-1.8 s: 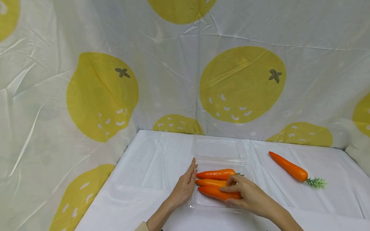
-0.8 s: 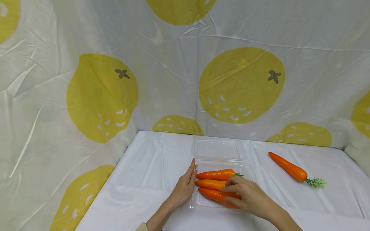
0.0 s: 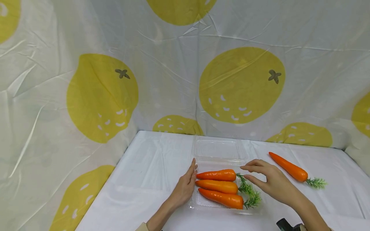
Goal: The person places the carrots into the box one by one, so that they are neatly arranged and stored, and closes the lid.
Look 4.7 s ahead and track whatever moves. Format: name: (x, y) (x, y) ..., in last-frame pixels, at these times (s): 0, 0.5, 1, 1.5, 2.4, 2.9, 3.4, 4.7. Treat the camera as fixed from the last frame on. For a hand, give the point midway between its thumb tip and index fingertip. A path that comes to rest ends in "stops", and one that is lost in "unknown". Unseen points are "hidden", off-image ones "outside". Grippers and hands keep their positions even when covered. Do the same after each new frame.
orange carrot with green top: (291, 168) (291, 168) (291, 168) (291, 168) (288, 167) (290, 167) (289, 167) (284, 164)
right hand: (240, 175) (255, 164) (269, 158) (278, 158) (284, 167) (288, 169) (290, 170) (283, 169)

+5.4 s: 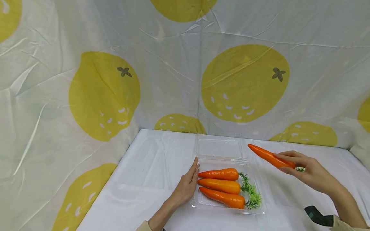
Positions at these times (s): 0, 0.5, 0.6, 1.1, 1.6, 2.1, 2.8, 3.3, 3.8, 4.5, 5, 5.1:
orange carrot with green top: (275, 160) (254, 167) (250, 168) (233, 183) (228, 191) (225, 195) (222, 195) (221, 191) (222, 197) stops
right hand: (274, 164) (255, 172) (252, 173) (236, 185) (230, 192) (227, 195) (222, 194) (221, 190) (221, 196) (219, 201) (224, 191) (228, 185)

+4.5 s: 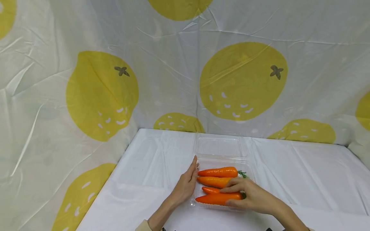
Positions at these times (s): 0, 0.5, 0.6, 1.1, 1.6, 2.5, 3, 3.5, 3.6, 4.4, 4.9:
clear plastic box with hinged lid: (225, 178) (225, 178) (225, 178) (225, 178) (225, 178) (225, 178) (225, 173) (226, 173) (227, 173) (231, 183) (229, 186)
right hand: (218, 199) (223, 189) (227, 184) (236, 167) (250, 154) (248, 146) (253, 139) (256, 137) (258, 137) (267, 161) (260, 179)

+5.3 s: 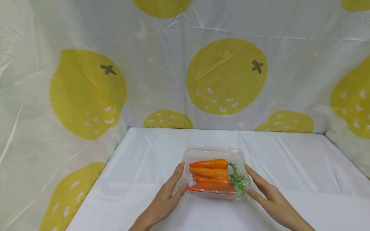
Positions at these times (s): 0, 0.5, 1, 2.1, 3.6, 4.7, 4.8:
left hand: (182, 173) (182, 176) (181, 176) (180, 178) (179, 186) stops
right hand: (242, 176) (240, 179) (240, 180) (243, 183) (244, 193) stops

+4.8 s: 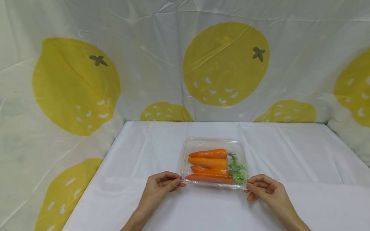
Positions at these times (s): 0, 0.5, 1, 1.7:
right hand: (245, 185) (248, 177) (247, 176) unknown

